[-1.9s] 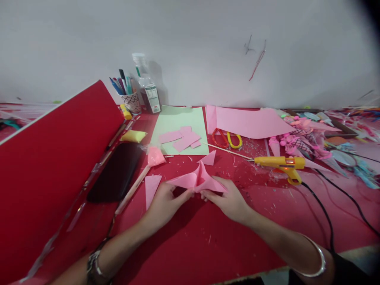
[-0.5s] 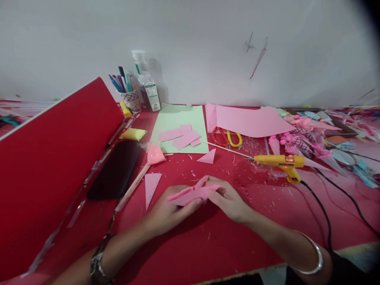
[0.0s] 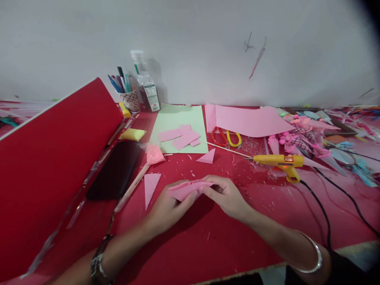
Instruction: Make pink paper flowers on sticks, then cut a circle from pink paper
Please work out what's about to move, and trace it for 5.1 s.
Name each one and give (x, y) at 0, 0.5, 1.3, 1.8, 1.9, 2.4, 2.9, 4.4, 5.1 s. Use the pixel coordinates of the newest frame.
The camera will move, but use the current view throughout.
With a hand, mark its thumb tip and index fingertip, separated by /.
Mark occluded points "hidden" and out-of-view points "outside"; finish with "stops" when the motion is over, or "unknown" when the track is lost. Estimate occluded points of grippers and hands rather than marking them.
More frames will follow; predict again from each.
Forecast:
folded pink paper: (189, 189) (188, 189) (187, 183) (186, 188) (186, 188) (187, 188) (188, 187) (199, 198) (194, 195)
left hand: (197, 192)/(203, 190) (196, 189)/(201, 188) (194, 186)/(190, 210) (193, 188)/(188, 204) (194, 189)/(189, 206) (191, 187)/(185, 213) (189, 184)/(182, 211) (189, 185)/(181, 208) (193, 196)/(197, 195)
right hand: (201, 188)/(198, 190) (203, 188)/(206, 189) (204, 185)/(208, 189) (200, 188)/(198, 186) (200, 188)/(198, 194) (201, 190)/(207, 202) (201, 192)/(205, 204) (200, 196)/(204, 213) (215, 189)/(202, 188)

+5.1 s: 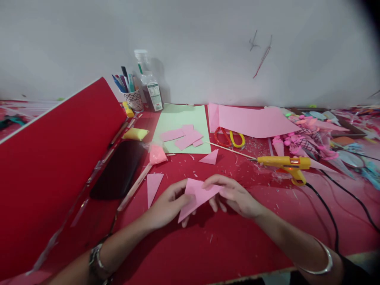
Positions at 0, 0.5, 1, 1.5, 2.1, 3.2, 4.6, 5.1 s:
folded pink paper: (197, 196) (206, 205) (201, 218) (199, 224) (207, 216) (202, 199) (199, 190) (195, 189)
left hand: (195, 196)/(200, 196) (198, 194)/(193, 206) (199, 198)/(193, 206) (201, 206)/(195, 210) (201, 195)/(199, 215) (202, 197)/(204, 200) (196, 194)/(204, 210) (203, 196)/(200, 208)
right hand: (219, 191)/(205, 189) (219, 202)/(201, 194) (210, 224)/(201, 212) (210, 235)/(201, 221) (204, 208)/(205, 202) (204, 193)/(215, 204) (209, 189)/(209, 189) (205, 195)/(200, 187)

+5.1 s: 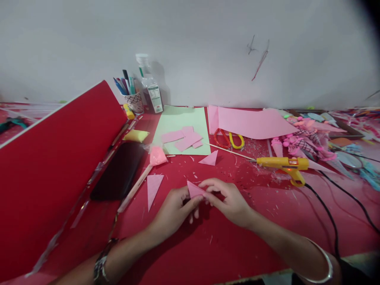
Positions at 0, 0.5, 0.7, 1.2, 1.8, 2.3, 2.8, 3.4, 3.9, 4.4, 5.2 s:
folded pink paper: (195, 190) (197, 204) (199, 203) (207, 192) (202, 203) (196, 221) (197, 220) (202, 200) (207, 215) (205, 217) (201, 194)
left hand: (203, 196)/(201, 209) (201, 194)/(194, 209) (197, 189)/(191, 206) (199, 191)/(198, 206) (200, 198)/(197, 210) (195, 199)/(185, 214) (195, 199)/(179, 214) (197, 200)/(193, 203) (202, 207)/(192, 219) (200, 206)/(190, 220) (203, 204)/(202, 202)
right hand: (205, 195)/(201, 188) (202, 201)/(210, 210) (203, 200)/(209, 207) (210, 185)/(215, 201) (202, 205)/(215, 216) (201, 212)/(214, 219) (201, 217)/(215, 222) (207, 197)/(208, 201) (203, 205)/(207, 209) (203, 209)/(220, 218) (207, 193)/(209, 195)

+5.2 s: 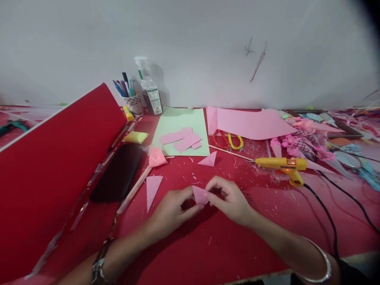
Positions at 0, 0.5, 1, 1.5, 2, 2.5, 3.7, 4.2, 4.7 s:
folded pink paper: (199, 195) (203, 190) (205, 181) (198, 180) stops
thin wooden stick: (232, 154) (232, 154) (232, 154) (232, 154) (232, 154) (232, 154) (215, 111) hidden hidden
left hand: (202, 205)/(201, 203) (200, 201)/(192, 217) (204, 214)/(193, 227) (175, 192)/(175, 190) (155, 191)/(157, 176) (165, 194)/(169, 179) (172, 182)/(177, 159) (199, 184)/(206, 195) (195, 174)/(195, 201)
right hand: (205, 194)/(207, 196) (208, 187)/(209, 187) (213, 190)/(212, 185) (214, 182)/(206, 179) (218, 182)/(208, 175) (223, 148)/(221, 149) (223, 86)/(223, 89) (219, 100)/(209, 91) (226, 110)/(221, 109)

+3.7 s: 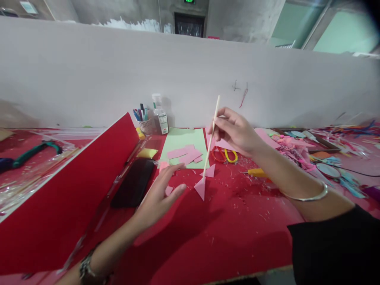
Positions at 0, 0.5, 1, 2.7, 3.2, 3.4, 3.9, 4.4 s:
thin wooden stick: (211, 136) (204, 161) (210, 152) (224, 180) (222, 190) (222, 191) (224, 191) (213, 197)
left hand: (183, 184)/(186, 167) (203, 180)/(208, 189) (201, 175)/(201, 194) unknown
right hand: (216, 121)/(216, 122) (213, 131)/(208, 126) (217, 136)/(214, 135) (210, 179)/(205, 181) (199, 201)/(198, 182) (205, 196)/(199, 185) (210, 191)/(207, 189) (207, 207)/(200, 201)

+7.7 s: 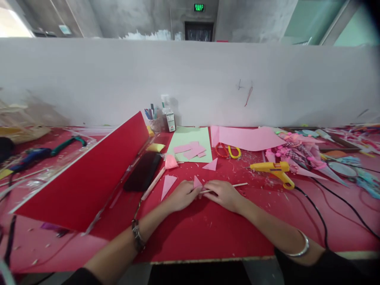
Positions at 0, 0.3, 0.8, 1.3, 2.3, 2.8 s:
folded pink paper: (197, 184) (200, 180) (202, 181) (203, 182) stops
thin wooden stick: (223, 188) (228, 182) (231, 181) (227, 185) (227, 185) (230, 187)
left hand: (201, 185)/(200, 198) (206, 184)/(201, 198) (207, 182)/(204, 195) (207, 183)/(203, 197) (211, 194)/(203, 196) (208, 186)/(203, 197)
right hand: (204, 194)/(203, 193) (208, 187)/(209, 189) (209, 188)/(213, 189) (210, 189)/(213, 196) (212, 188)/(219, 198) (210, 189)/(216, 196)

